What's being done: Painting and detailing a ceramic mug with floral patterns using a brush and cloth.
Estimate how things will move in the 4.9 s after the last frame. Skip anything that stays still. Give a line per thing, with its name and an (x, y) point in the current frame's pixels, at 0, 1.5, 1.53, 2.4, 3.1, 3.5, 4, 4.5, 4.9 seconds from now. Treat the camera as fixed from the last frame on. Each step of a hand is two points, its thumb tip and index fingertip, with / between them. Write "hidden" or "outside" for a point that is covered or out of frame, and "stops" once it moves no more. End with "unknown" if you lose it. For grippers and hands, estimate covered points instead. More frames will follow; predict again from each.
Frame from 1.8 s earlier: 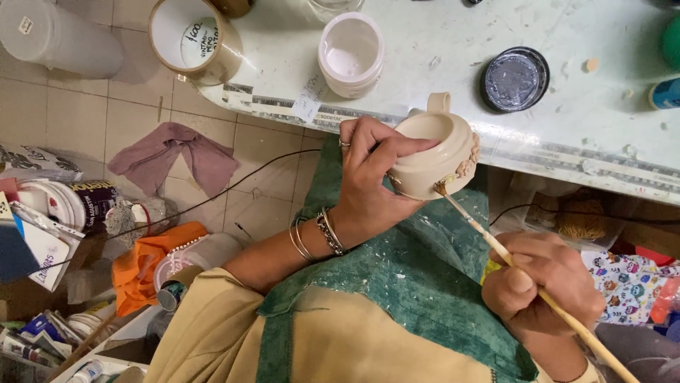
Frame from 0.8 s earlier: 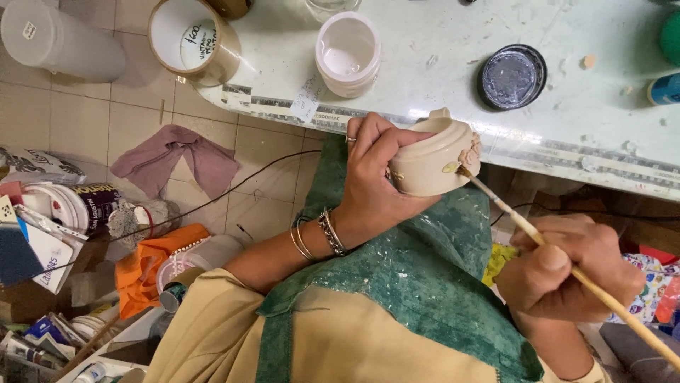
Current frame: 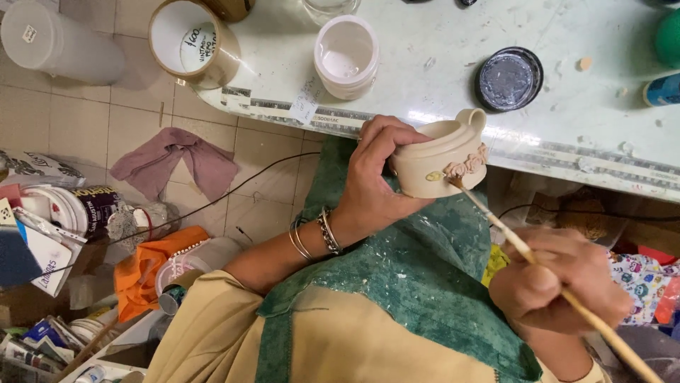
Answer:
cream ceramic mug with pink roses: (441, 159) (339, 183) (339, 182) (392, 154) (405, 151) (406, 147) (410, 149) stops
long wooden paintbrush: (550, 280) (384, 76) (382, 77) (522, 255) (512, 267) (525, 269) (547, 263) (543, 239) (550, 259)
left hand: (437, 185)/(423, 141) (339, 216)/(317, 165) (339, 215)/(316, 165) (403, 178)/(372, 142) (418, 171)/(390, 142) (417, 166)/(397, 147) stops
right hand: (547, 276)/(550, 267) (359, 61)/(356, 55) (359, 61)/(356, 55) (505, 252)/(491, 250) (495, 252)/(479, 241) (505, 245)/(484, 240) (523, 239)/(504, 241) (532, 220)/(498, 230) (540, 245)/(538, 243)

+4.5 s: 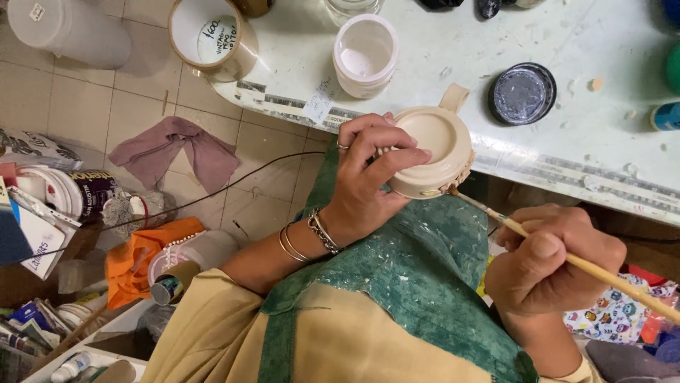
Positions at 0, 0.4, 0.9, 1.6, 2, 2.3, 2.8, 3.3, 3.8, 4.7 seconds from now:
cream ceramic mug with pink roses: (431, 152) (430, 154) (437, 165) stops
long wooden paintbrush: (559, 252) (564, 272) (568, 275) (570, 280) (567, 276) (557, 283) (570, 281) (564, 281) (577, 280) (574, 253)
left hand: (437, 171)/(425, 153) (434, 168)/(421, 151) (443, 183)/(423, 150) (447, 194)/(421, 150) (446, 195)/(424, 149) (443, 194)/(418, 148) (434, 202)/(418, 149) (443, 199)/(420, 151) (443, 198)/(425, 153) (435, 187)/(427, 155)
right hand: (551, 232)/(512, 240) (557, 257)/(551, 255) (563, 267)/(545, 261) (558, 264)/(531, 260) (553, 254)/(526, 256) (547, 268)/(518, 268) (559, 260)/(531, 254) (562, 274)/(543, 262) (563, 260)/(528, 253) (572, 237)/(564, 237)

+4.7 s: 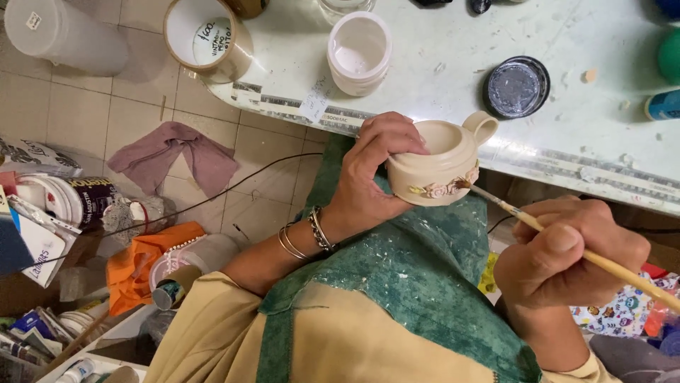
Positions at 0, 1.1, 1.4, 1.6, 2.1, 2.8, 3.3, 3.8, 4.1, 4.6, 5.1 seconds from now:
cream ceramic mug with pink roses: (435, 164) (423, 172) (378, 188) (353, 183) (345, 180) (377, 155) (399, 159) (408, 158) (409, 152) (413, 154) (417, 163)
long wooden paintbrush: (568, 243) (566, 196) (478, 94) (429, 71) (397, 55) (533, 199) (537, 235) (528, 258) (529, 265) (536, 263) (534, 273)
left hand: (431, 182)/(421, 150) (418, 200)/(403, 147) (376, 217)/(363, 159) (356, 213)/(336, 163) (351, 207)/(326, 158) (390, 181)/(368, 138) (416, 185)/(393, 141) (427, 185)/(404, 140) (426, 176)/(408, 143) (430, 179)/(410, 144) (428, 191)/(410, 143)
right hand: (565, 226)/(558, 228) (617, 201)/(579, 201) (481, 100)/(491, 87) (394, 55)/(397, 61) (363, 42)/(362, 37) (560, 216)/(554, 206) (522, 232)/(512, 226) (507, 243)/(495, 244) (501, 244)/(491, 243) (512, 233)/(500, 242) (509, 255)/(502, 251)

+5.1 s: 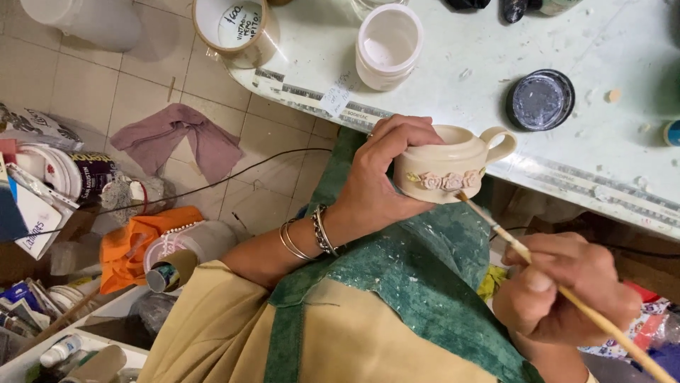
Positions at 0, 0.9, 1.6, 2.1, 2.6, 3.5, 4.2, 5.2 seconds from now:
cream ceramic mug with pink roses: (441, 165) (441, 164) (443, 166) (446, 165) (451, 163) (453, 168) (451, 176) (453, 176)
long wooden paintbrush: (555, 285) (574, 277) (584, 270) (572, 282) (590, 267) (594, 239) (588, 228) (590, 261)
left hand: (448, 195)/(437, 145) (450, 196)/(437, 143) (444, 200)/(437, 143) (452, 199)/(441, 148) (454, 186)/(448, 157) (455, 202)/(448, 150) (446, 206)/(447, 155) (437, 207)/(447, 149)
right hand: (532, 265)/(521, 260) (555, 262)/(537, 257) (564, 246)/(572, 245) (544, 255)/(524, 254) (564, 242)/(593, 247) (608, 225)/(573, 236) (583, 213)/(580, 215) (582, 240)/(593, 245)

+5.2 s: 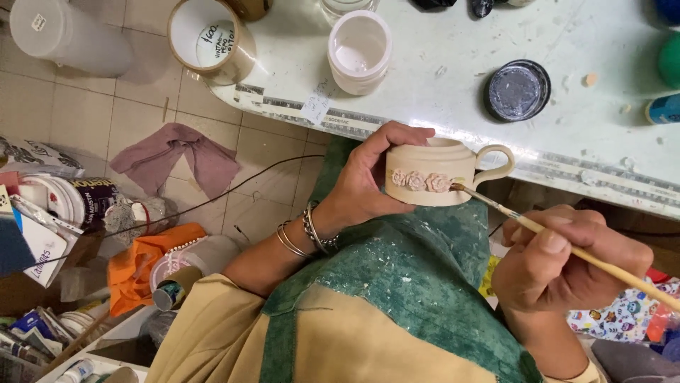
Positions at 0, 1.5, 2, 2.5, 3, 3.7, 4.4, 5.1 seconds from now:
cream ceramic mug with pink roses: (430, 172) (427, 163) (426, 161) (424, 158) (426, 158) (426, 158) (432, 161) (432, 160)
long wooden paintbrush: (565, 246) (530, 274) (530, 277) (514, 277) (522, 278) (544, 270) (565, 259) (567, 269)
left hand: (418, 204)/(421, 147) (423, 197)/(411, 142) (432, 193)/(411, 141) (440, 190)/(411, 143) (444, 183)/(416, 145) (445, 183)/(417, 144) (450, 197)/(423, 147) (448, 192)/(423, 149)
right hand: (555, 226)/(568, 230) (517, 239)/(543, 251) (507, 252)/(518, 246) (499, 249)/(519, 256) (498, 247)/(502, 241) (518, 248)/(535, 246) (560, 246)/(574, 247) (552, 248)/(578, 251)

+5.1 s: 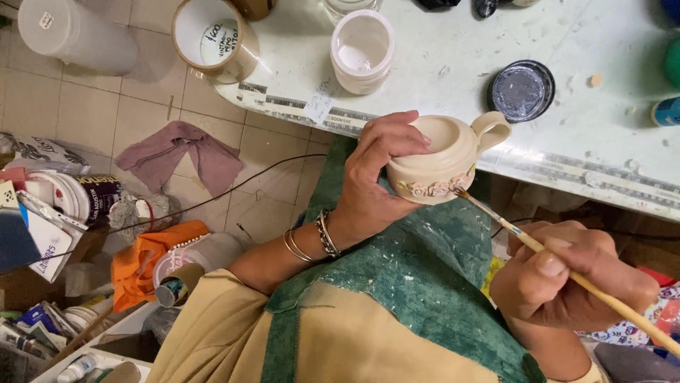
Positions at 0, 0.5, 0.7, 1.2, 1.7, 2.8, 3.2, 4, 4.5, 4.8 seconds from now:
long wooden paintbrush: (566, 270) (574, 266) (574, 254) (584, 234) (578, 252) (535, 277) (525, 277) (530, 277) (514, 280) (524, 274)
left hand: (448, 192)/(423, 148) (438, 174)/(429, 156) (441, 176)/(426, 153) (445, 191)/(422, 149) (446, 196)/(424, 145) (442, 192)/(426, 141) (449, 185)/(427, 140) (445, 183)/(430, 133) (454, 179)/(441, 137) (454, 184)/(442, 139)
right hand: (551, 249)/(577, 252) (558, 243)/(573, 245) (561, 233)/(577, 236) (580, 212)/(544, 219) (571, 235)/(574, 240) (519, 248)/(550, 264) (520, 252)/(529, 257) (514, 245)/(528, 252) (492, 252)/(512, 251) (512, 244)/(534, 258)

